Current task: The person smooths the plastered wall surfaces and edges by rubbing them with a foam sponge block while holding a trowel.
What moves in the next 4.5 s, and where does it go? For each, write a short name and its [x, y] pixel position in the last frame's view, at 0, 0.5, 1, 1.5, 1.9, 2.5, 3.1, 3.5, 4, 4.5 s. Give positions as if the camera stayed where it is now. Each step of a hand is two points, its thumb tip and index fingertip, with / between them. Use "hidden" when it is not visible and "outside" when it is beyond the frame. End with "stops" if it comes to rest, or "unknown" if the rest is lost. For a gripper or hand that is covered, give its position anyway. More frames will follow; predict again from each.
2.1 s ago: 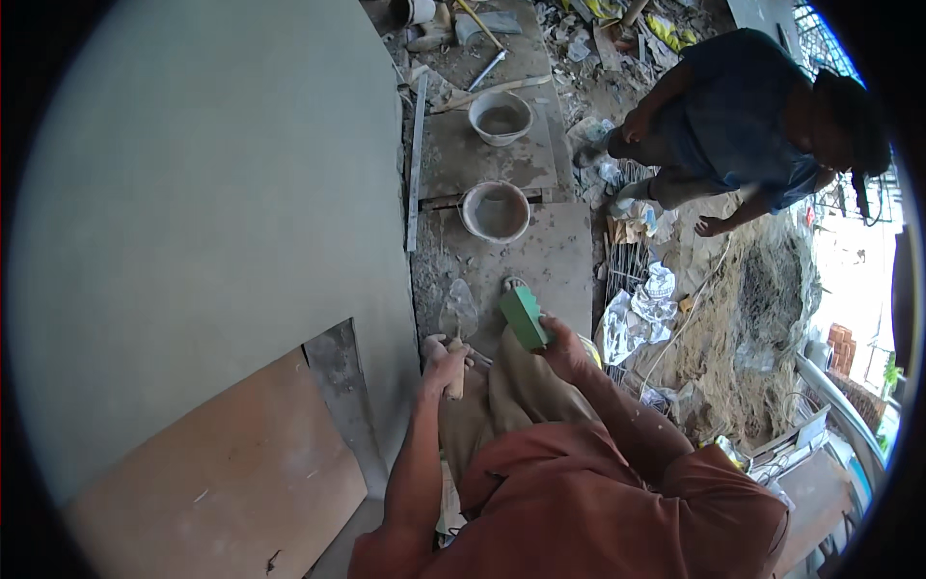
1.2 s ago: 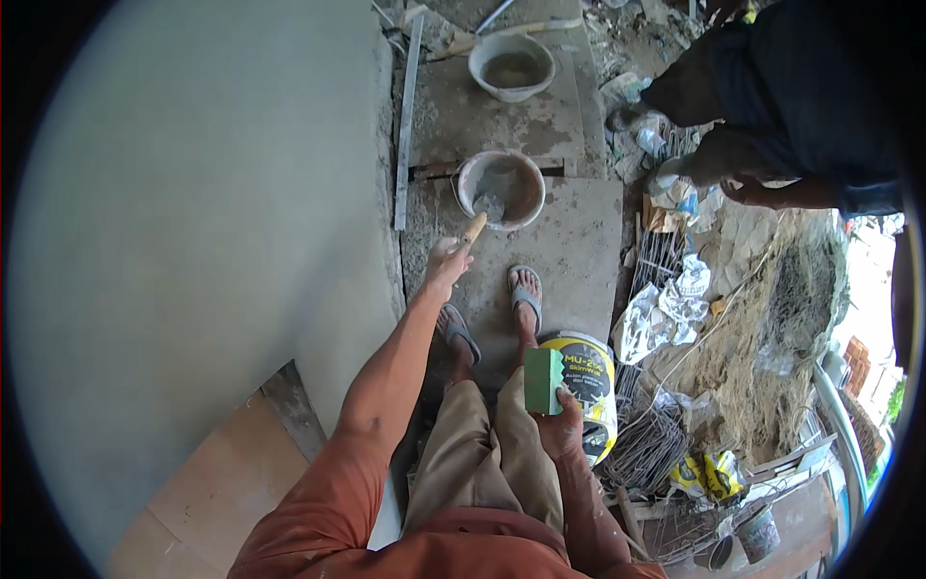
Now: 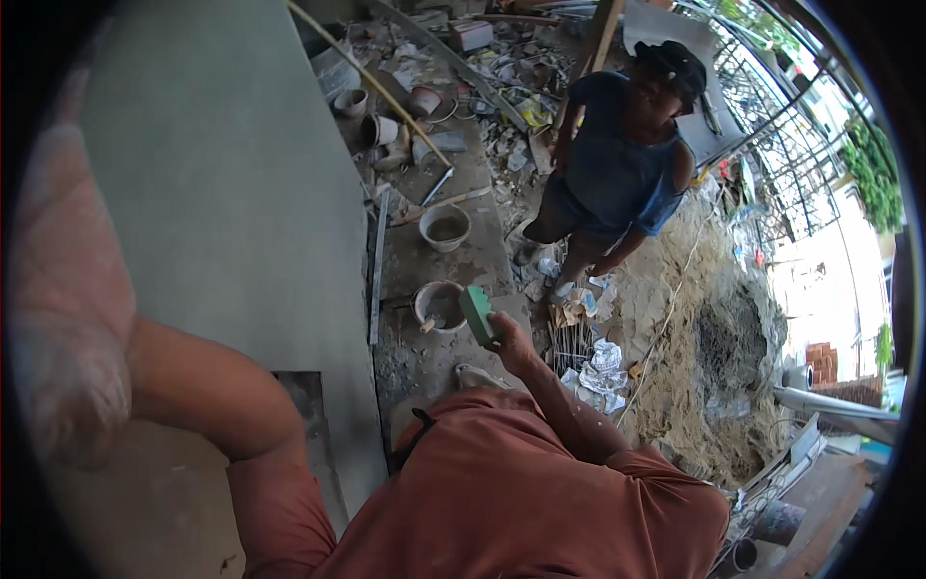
green foam sponge block: [477, 314] [494, 321] [437, 309] [421, 357] [344, 437] [305, 355] [310, 353] [303, 353] [294, 349] [258, 341]
right hand: [496, 312]/[486, 309] [502, 326]/[499, 321] [447, 299]/[443, 305] [425, 345]/[425, 350] [346, 425]/[335, 424] [301, 345]/[300, 356] [311, 345]/[308, 355] [305, 345]/[302, 351] [301, 344]/[298, 350] [267, 335]/[266, 346]

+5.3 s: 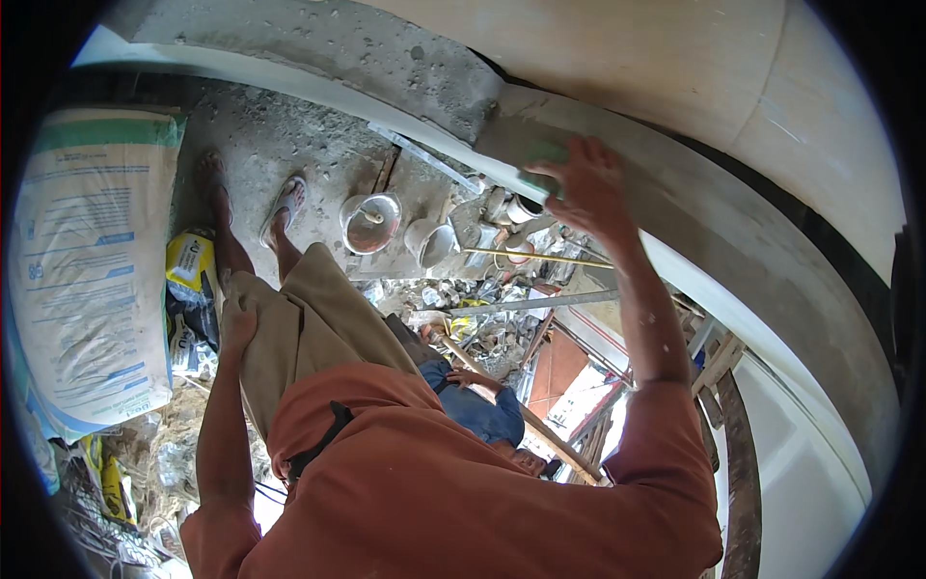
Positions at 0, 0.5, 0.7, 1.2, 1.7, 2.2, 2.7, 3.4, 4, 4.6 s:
green foam sponge block: [544, 168] [640, 188] [570, 152] [575, 166] [576, 162] [715, 336] [544, 235] [559, 190] [575, 192] [567, 196]
left hand: [252, 295]/[237, 286] [252, 296]/[237, 288] [252, 296]/[237, 287] [249, 294]/[238, 287] [241, 278]/[232, 275] [207, 223]/[199, 224] [203, 183]/[192, 183] [167, 198]/[160, 192] [127, 196]/[126, 186] [122, 199]/[124, 191]
right hand: [562, 191]/[542, 159] [643, 209]/[627, 169] [585, 177]/[568, 146] [594, 193]/[574, 165] [595, 193]/[582, 167] [681, 366]/[741, 346] [519, 235]/[563, 264] [524, 175]/[578, 203] [538, 177]/[591, 206] [535, 180]/[584, 211]

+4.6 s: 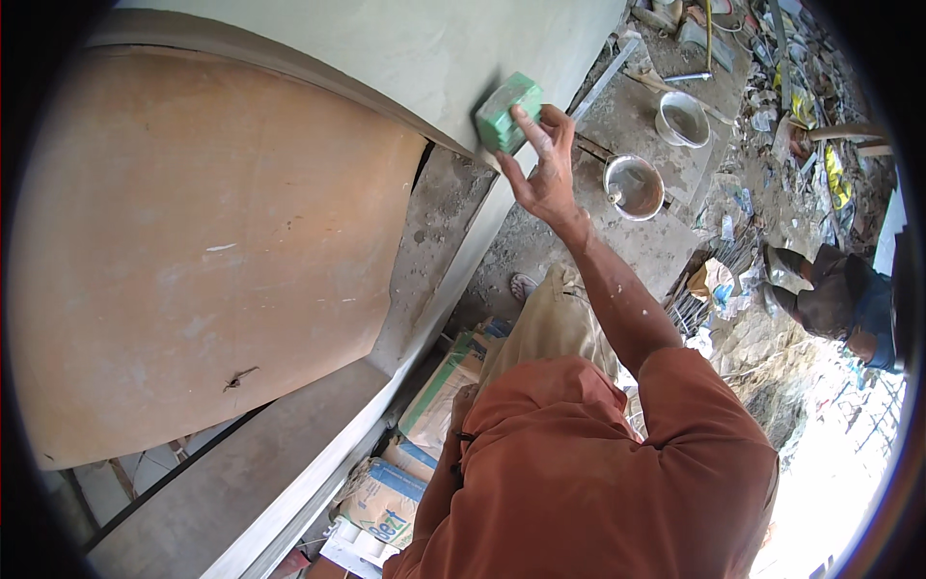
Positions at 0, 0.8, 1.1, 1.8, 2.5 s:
green foam sponge block: [508, 114] [483, 116] [508, 118] [499, 123] [490, 114]
right hand: [500, 150]/[514, 102] [485, 159]/[494, 107] [503, 153]/[517, 104] [499, 160]/[516, 107] [487, 158]/[503, 100]

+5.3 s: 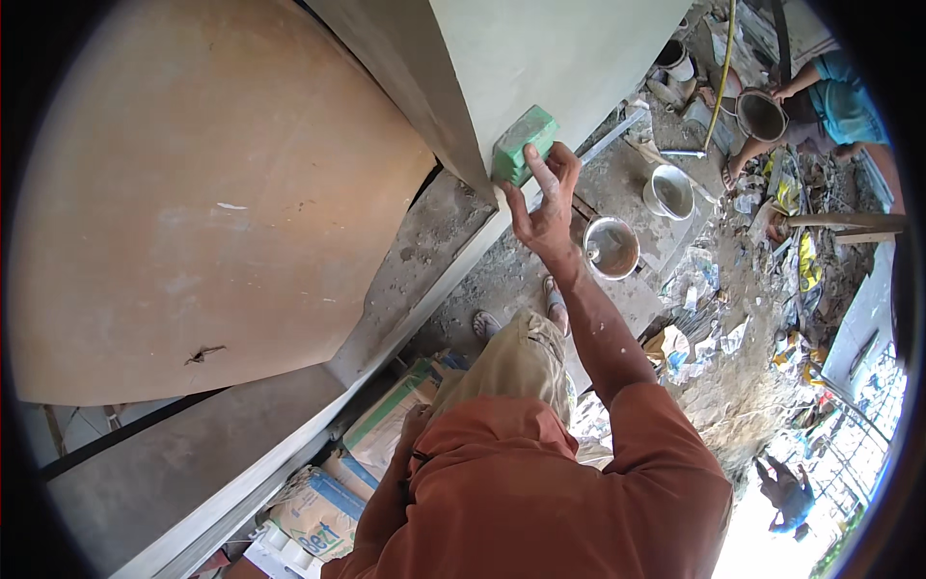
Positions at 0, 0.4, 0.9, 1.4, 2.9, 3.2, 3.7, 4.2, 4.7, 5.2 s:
green foam sponge block: [524, 145] [515, 131] [518, 159] [509, 154] [503, 112] [558, 153] outside [556, 20] [516, 85] [551, 124]
left hand: [432, 402]/[432, 402] [436, 396]/[432, 396] [434, 407]/[433, 404] [430, 406]/[429, 403] [435, 395]/[432, 394] [435, 388]/[432, 386] [438, 370]/[443, 371] [455, 384]/[457, 381] [510, 426]/[494, 430] [497, 434]/[480, 440]
right hand: [507, 181]/[529, 138] [499, 173]/[519, 127] [502, 191]/[515, 161] [500, 188]/[507, 155] [485, 172]/[514, 111] [545, 169]/[576, 128] [524, 50]/outside [517, 80]/outside [499, 121]/[540, 44] [539, 142]/[576, 90]

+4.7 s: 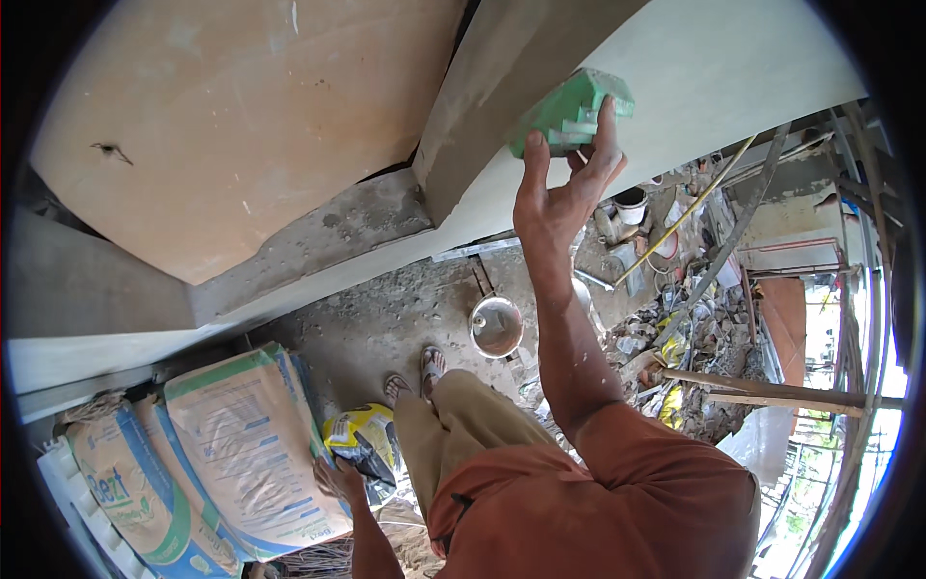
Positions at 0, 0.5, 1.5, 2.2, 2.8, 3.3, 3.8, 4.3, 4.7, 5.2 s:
green foam sponge block: [572, 114] [546, 171] [519, 171] [500, 204] [484, 196] [465, 193] [481, 221] [470, 214] [448, 209] [448, 209]
right hand: [535, 133]/[612, 100] [528, 180]/[582, 158] [497, 187]/[552, 166] [490, 208]/[523, 193] [467, 202]/[489, 186] [451, 201]/[477, 183] [467, 221]/[490, 209] [453, 222]/[474, 208] [432, 221]/[452, 208] [429, 222]/[450, 209]

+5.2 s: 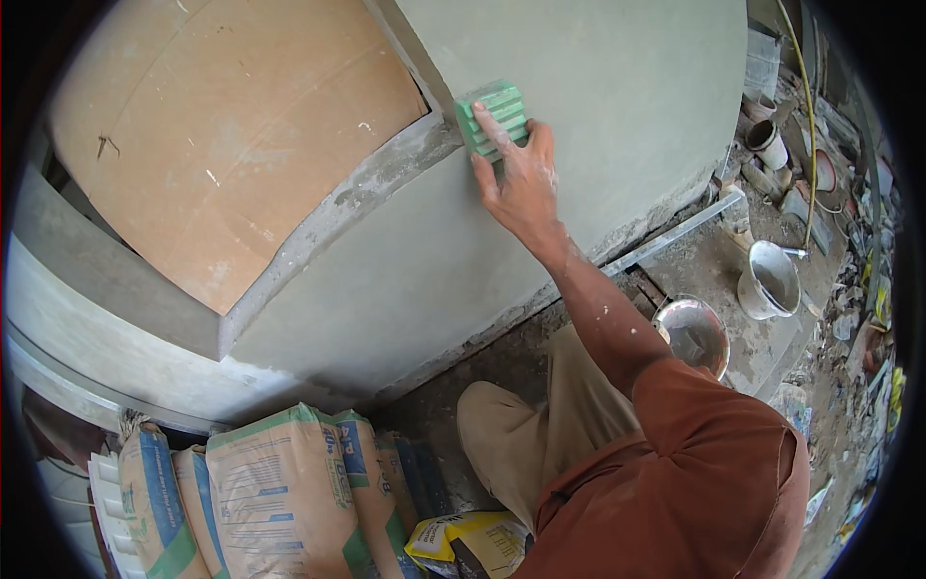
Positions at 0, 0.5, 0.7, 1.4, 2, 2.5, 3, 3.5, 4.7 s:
green foam sponge block: [492, 120] [516, 133] [506, 128] [654, 221] [692, 334] [693, 323] [574, 144] [506, 107] [573, 164]
left hand: [303, 575]/[294, 578] [308, 577]/outside [304, 572]/[294, 577] [278, 554]/[266, 558] [281, 531]/[269, 538] [303, 557]/[294, 566] [299, 569]/[289, 578] [298, 578]/outside [302, 567]/[297, 578]
right hand: [488, 161]/[486, 109] [508, 164]/[507, 116] [504, 162]/[495, 118] [649, 240]/[659, 206] [686, 350]/[682, 337] [695, 338]/[705, 304] [565, 171]/[607, 121] [500, 144]/[501, 89] [556, 179]/[580, 136]

